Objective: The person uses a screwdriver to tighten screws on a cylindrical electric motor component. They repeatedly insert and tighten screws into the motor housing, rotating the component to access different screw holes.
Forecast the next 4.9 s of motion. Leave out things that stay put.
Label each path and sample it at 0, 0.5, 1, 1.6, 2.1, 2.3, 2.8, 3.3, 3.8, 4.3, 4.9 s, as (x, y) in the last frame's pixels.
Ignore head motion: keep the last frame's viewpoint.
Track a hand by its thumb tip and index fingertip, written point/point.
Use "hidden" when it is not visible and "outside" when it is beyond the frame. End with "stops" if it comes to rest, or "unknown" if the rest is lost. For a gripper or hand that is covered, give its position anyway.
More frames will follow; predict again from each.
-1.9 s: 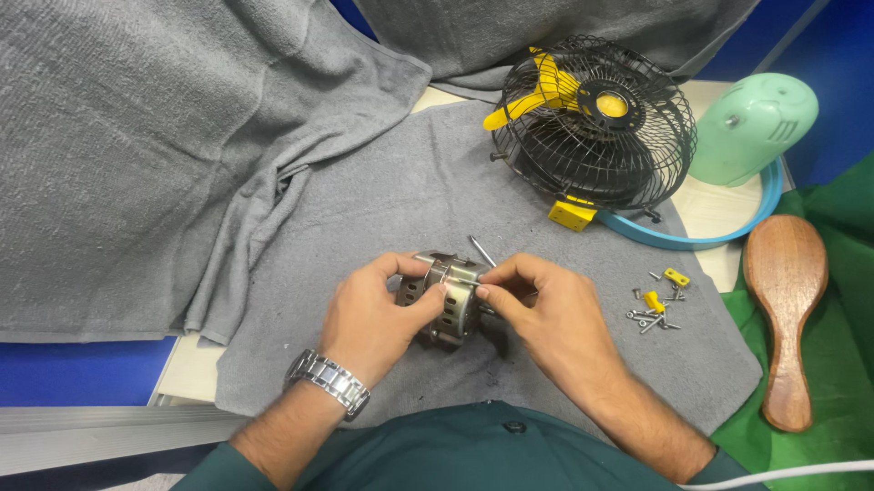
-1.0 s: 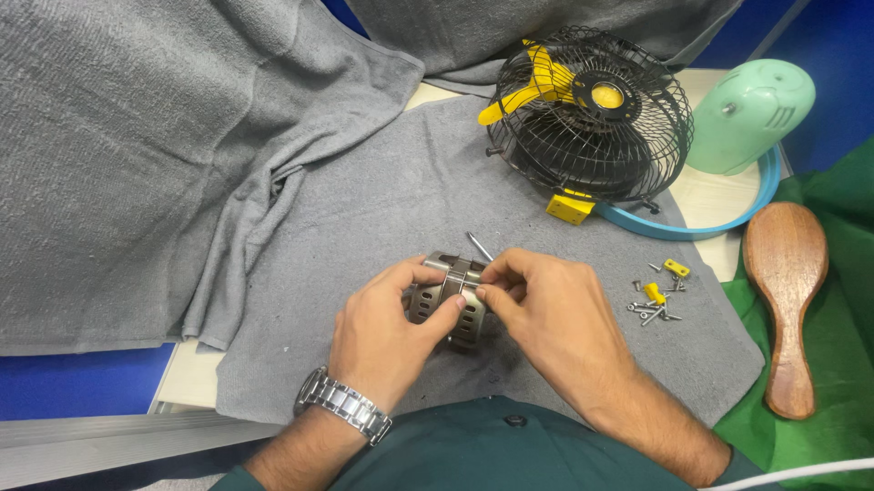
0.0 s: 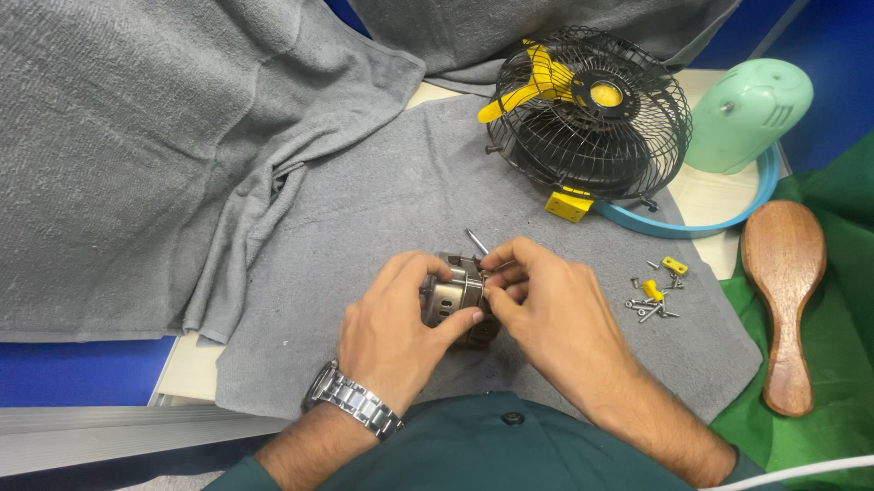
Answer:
cylindrical metal motor: (459, 299) (465, 299) (478, 306) (479, 308) (468, 304) (462, 303) stops
long silver screw: (474, 280) (474, 277) (478, 282) (477, 282) (463, 281) (455, 281) (455, 279) (454, 278) hidden hidden hidden
small metal nut: hidden hidden hidden hidden (498, 277) (469, 281) hidden hidden hidden hidden hidden
left hand: (475, 315)/(445, 276) (456, 283)/(451, 274) (470, 287)/(452, 285) (463, 293)/(450, 287) (451, 285)/(438, 285) (442, 287)/(426, 291) (450, 283)/(446, 271) (448, 302)/(445, 258) (458, 284)/(450, 260) (449, 276)/(439, 261) (458, 269)/(453, 259)
right hand: (496, 287)/(494, 266) (497, 294)/(498, 273) (516, 301)/(515, 281) (631, 316)/(633, 304) (502, 277)/(498, 276) (478, 283)/(478, 277) (477, 260)/(474, 256) (487, 258)/(475, 260) (486, 274)/(478, 277) (485, 284)/(483, 278) (473, 288)/(474, 274)

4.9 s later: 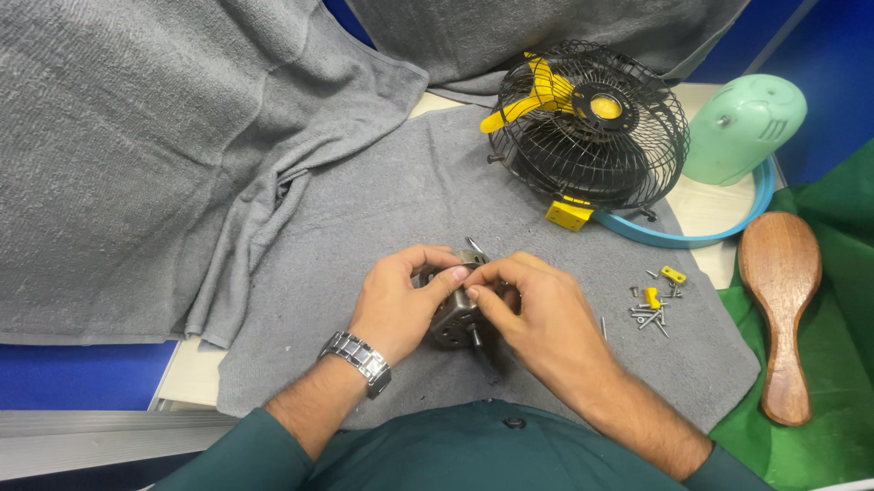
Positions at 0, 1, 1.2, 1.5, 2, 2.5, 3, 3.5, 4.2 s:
right hand: (475, 294)/(476, 280) (481, 294)/(487, 286) stops

